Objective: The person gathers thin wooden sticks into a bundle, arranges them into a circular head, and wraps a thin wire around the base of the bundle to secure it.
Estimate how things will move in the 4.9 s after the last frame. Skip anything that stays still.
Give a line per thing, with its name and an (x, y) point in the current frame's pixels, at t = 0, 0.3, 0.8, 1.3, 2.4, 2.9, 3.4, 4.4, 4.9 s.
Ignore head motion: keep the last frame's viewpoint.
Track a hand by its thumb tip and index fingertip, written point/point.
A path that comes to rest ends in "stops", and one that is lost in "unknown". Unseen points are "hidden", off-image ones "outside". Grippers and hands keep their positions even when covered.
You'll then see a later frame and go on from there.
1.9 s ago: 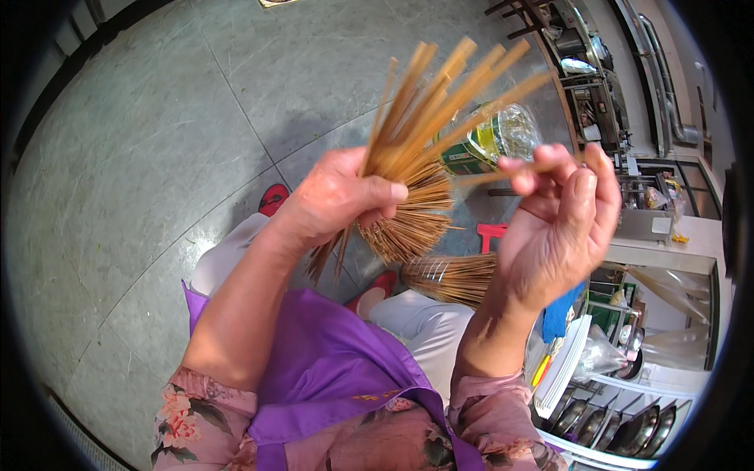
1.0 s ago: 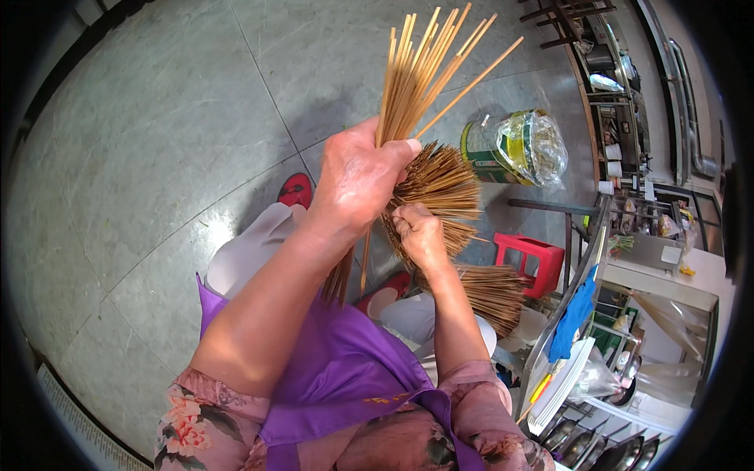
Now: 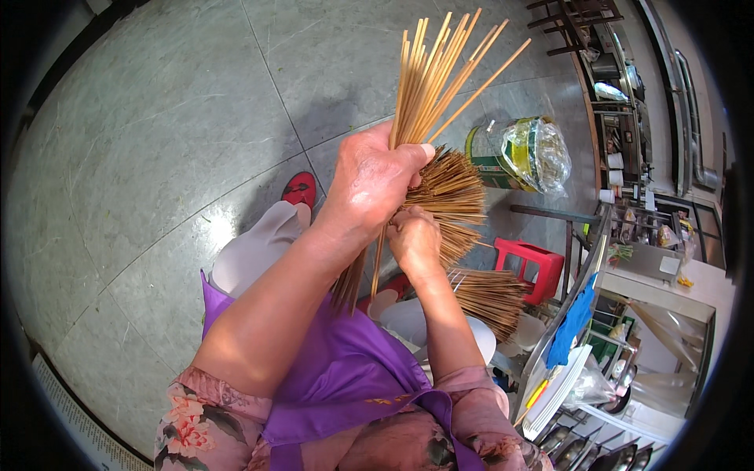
handful of thin wooden sticks: (394, 159) (393, 160) (394, 160) (394, 161) (393, 160) (401, 166) (441, 199) (410, 174) (395, 162)
single thin wooden stick: hidden hidden hidden hidden hidden (431, 224) (569, 270) hidden hidden
left hand: (432, 147)/(419, 155) (429, 150)/(419, 155) (432, 149)/(421, 157) (432, 152)/(421, 158) (430, 150)/(419, 157) (433, 162)/(423, 169) (461, 220)/(460, 211) unknown
right hand: (392, 228)/(396, 226) (396, 223)/(398, 224) (418, 241)/(418, 239) (417, 242)/(419, 243) (394, 219)/(398, 220) (434, 229)/(436, 228) (622, 294)/(630, 277) (401, 238)/(401, 223) (407, 228)/(400, 226)

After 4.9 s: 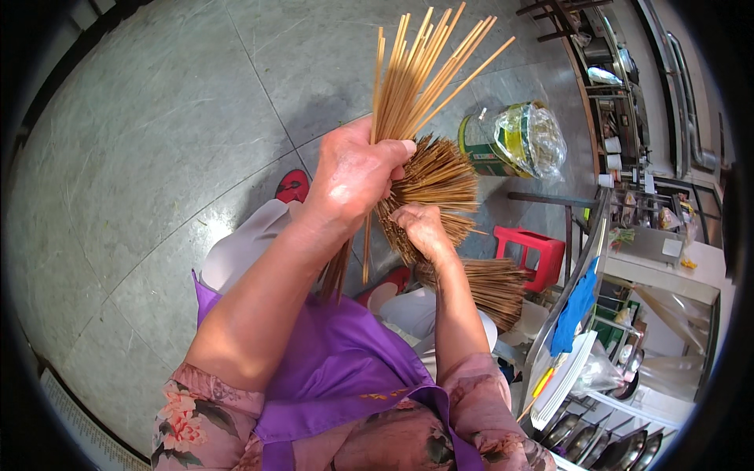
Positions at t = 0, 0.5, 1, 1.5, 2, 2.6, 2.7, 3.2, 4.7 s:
right hand: (400, 220)/(393, 217) (394, 223)/(389, 213) (391, 217)/(385, 212) (390, 219)/(383, 210) (387, 222)/(380, 211) (382, 224)/(388, 223) (392, 224)/(397, 221) (430, 276)/(434, 268) (365, 211)/(366, 216)

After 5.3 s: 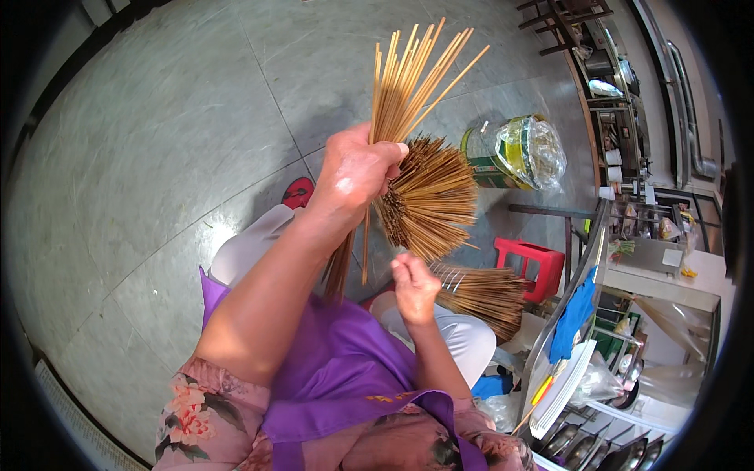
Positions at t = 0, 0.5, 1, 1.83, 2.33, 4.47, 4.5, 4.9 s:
handful of thin wooden sticks: (372, 153) (379, 155) (380, 156) (382, 157) (382, 158) (451, 174) (452, 174) (473, 207)
left hand: (406, 147)/(396, 150) (410, 149)/(403, 153) (411, 150)/(404, 154) (414, 150)/(406, 155) (412, 151)/(405, 156) (454, 192)/(446, 181) (453, 193)/(447, 181) (474, 228)/(475, 209)
right hand: (396, 262)/(398, 258) (396, 231)/(403, 223) (395, 230)/(397, 223) (395, 237)/(397, 227) (392, 233)/(394, 228) (436, 223)/(436, 219) (437, 223)/(438, 219) (487, 229)/(486, 223)

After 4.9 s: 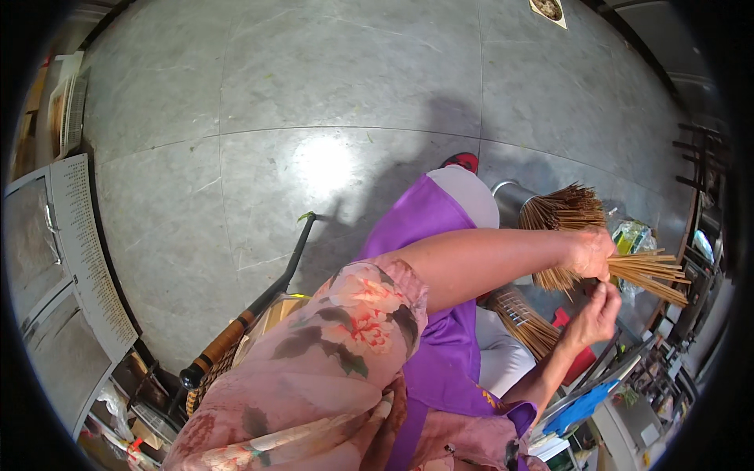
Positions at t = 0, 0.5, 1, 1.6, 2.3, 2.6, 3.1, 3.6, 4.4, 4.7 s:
handful of thin wooden sticks: (607, 265) (608, 205) (618, 204) (617, 184) (624, 215) (611, 240) (597, 231) (587, 184) (596, 189) (596, 190)
single thin wooden stick: hidden hidden hidden hidden hidden hidden (541, 324) (592, 334) (570, 287) hidden
left hand: (601, 280)/(605, 268) (627, 222)/(624, 217) (630, 218)/(627, 217) (634, 193)/(632, 191) (640, 215)/(640, 212) (627, 241)/(625, 241) (611, 236)/(606, 236) (604, 189)/(597, 183) (606, 197)/(602, 194) (605, 197)/(602, 196)
right hand: (603, 287)/(603, 283) (724, 250)/(699, 175) (441, 203)/(459, 198) (454, 320)/(457, 299) (567, 286)/(562, 269) (547, 303)/(542, 295) (552, 316)/(548, 312) (589, 332)/(588, 327) (574, 285)/(581, 282) (539, 259)/(547, 259)

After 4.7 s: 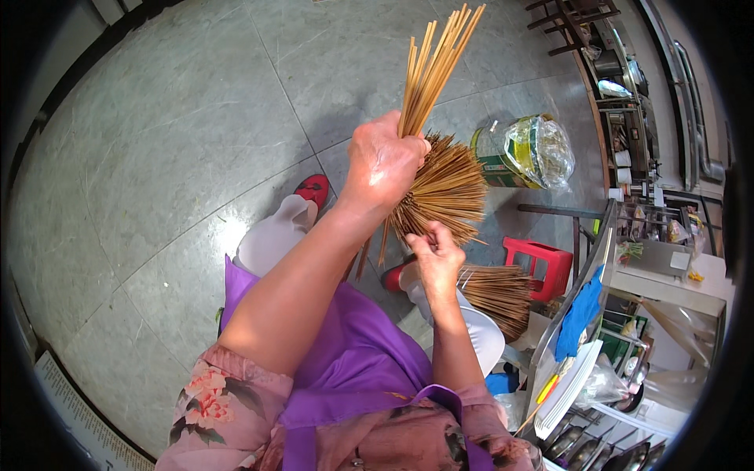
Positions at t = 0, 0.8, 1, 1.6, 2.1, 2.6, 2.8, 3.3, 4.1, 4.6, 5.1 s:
handful of thin wooden sticks: (405, 141) (389, 147) (392, 146) (398, 148) (399, 150) (412, 161) (411, 161) (413, 161) (377, 152) (372, 143) (380, 142)
left hand: (422, 141)/(418, 141) (416, 141)/(412, 141) (419, 142)/(413, 141) (422, 147)/(417, 147) (424, 149)/(418, 151) (439, 166)/(432, 166) (438, 165)/(431, 165) (437, 169)/(432, 168) (400, 152)/(398, 152) (396, 142)/(392, 140) (405, 140)/(401, 139)
right hand: (414, 236)/(426, 228) (463, 248)/(469, 240) (444, 273)/(445, 267) (407, 258)/(405, 254) (431, 254)/(427, 252) (441, 210)/(433, 203) (439, 201)/(431, 195) (433, 200)/(424, 192) (369, 228)/(357, 229) (399, 261)/(396, 258) (402, 256)/(397, 257)

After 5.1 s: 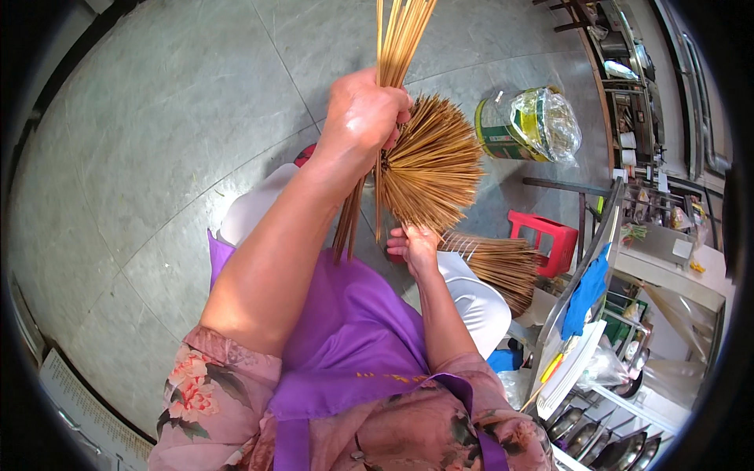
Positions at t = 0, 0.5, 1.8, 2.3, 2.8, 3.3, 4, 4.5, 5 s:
handful of thin wooden sticks: (383, 100) (387, 97) (390, 98) (376, 99) (365, 99) (362, 103) (373, 96) stops
single thin wooden stick: hidden hidden hidden hidden (411, 208) (417, 229) (412, 224) (399, 221) (412, 235)
left hand: (409, 97)/(405, 98) (411, 97)/(410, 99) (416, 96)/(414, 98) (402, 98)/(396, 97) (389, 98)/(386, 96) (388, 94)/(380, 92) (398, 96)/(391, 95) (403, 100)/(396, 96) (404, 99)/(396, 98)
right hand: (406, 225)/(401, 226) (405, 238)/(402, 229) (407, 221)/(408, 215) (415, 193)/(417, 184) (407, 223)/(412, 208) (411, 251)/(415, 241) (410, 222)/(414, 221) (401, 218)/(400, 211) (408, 236)/(412, 226)

